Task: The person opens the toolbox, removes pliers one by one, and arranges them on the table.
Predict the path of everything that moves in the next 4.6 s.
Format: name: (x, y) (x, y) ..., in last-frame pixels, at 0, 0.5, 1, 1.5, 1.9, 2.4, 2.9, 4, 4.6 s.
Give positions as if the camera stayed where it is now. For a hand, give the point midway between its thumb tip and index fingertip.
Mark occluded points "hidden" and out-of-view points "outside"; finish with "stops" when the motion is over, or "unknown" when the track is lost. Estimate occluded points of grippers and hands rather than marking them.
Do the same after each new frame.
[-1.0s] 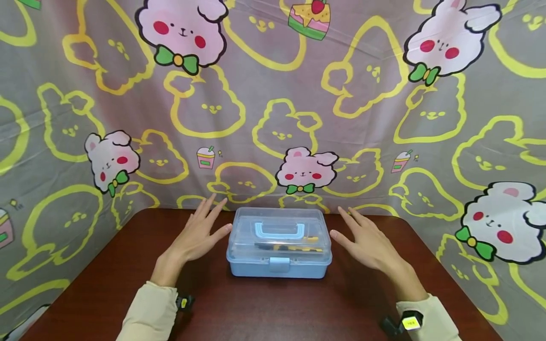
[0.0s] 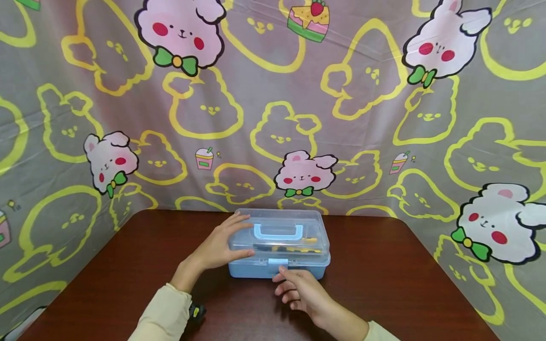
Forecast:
left hand: (254, 240) (254, 241) (254, 241) (254, 241) (254, 240) (249, 235) (232, 245) (232, 251) (231, 243)
right hand: (275, 276) (284, 267) (282, 268) (280, 270) (278, 277) (286, 282) (321, 262) (320, 253) (323, 243)

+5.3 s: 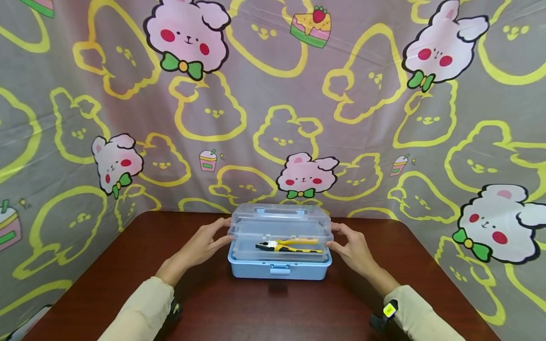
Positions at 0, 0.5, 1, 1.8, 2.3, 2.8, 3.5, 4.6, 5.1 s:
left hand: (234, 232) (234, 223) (233, 215) (236, 197) (240, 201) (241, 211) (241, 216) (236, 229) (248, 254)
right hand: (326, 237) (327, 228) (329, 220) (325, 201) (323, 204) (317, 216) (316, 221) (321, 198) (299, 206)

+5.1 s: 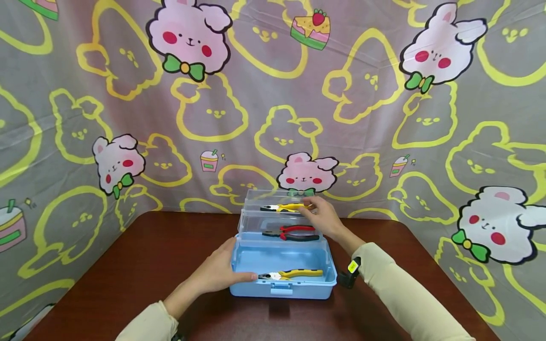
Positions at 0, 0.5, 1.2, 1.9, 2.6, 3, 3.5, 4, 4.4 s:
yellow and black pliers: (286, 207) (284, 208) (281, 207) (285, 202) (320, 199) (340, 206) (359, 212) (372, 226) (371, 234)
right hand: (299, 206) (293, 214) (294, 211) (298, 208) (331, 207) (349, 213) (366, 220) (376, 232) (376, 241)

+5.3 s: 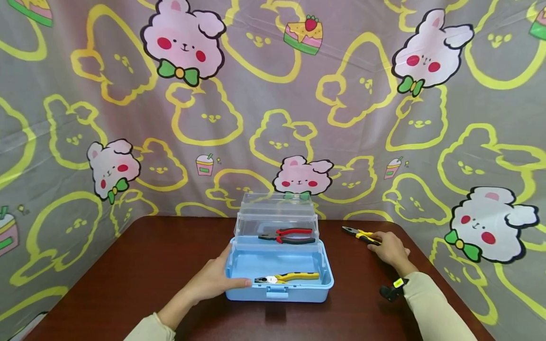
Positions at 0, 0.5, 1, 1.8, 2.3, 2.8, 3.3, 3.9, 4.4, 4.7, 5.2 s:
red and black pliers: (286, 236) (286, 236) (286, 236) (286, 236) (286, 236) (286, 236) (286, 236) (286, 235) (285, 232) (290, 227) (305, 224)
right hand: (371, 243) (369, 236) (364, 230) (343, 223) (327, 224) (306, 228) (294, 229) (289, 237) (290, 234) (295, 229) (311, 229)

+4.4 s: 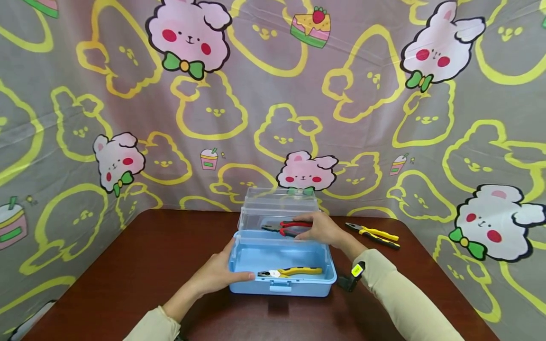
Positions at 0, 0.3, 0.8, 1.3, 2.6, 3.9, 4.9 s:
red and black pliers: (288, 228) (293, 223) (309, 221) (327, 223) (369, 239) (372, 254) (373, 257)
right hand: (293, 230) (299, 225) (315, 225) (333, 227) (373, 241) (372, 256) (365, 250)

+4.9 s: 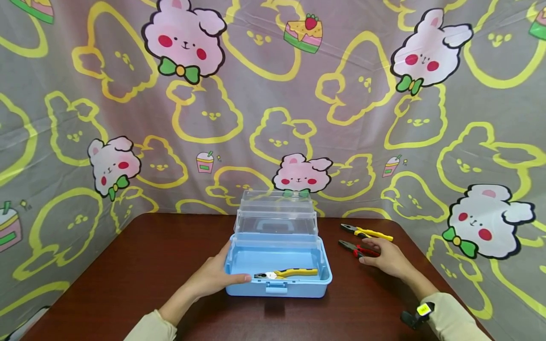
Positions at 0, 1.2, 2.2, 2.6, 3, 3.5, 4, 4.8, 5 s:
right hand: (360, 251) (336, 247) (309, 250) (294, 256) (285, 266) (289, 273) (293, 275) (284, 272) (285, 269)

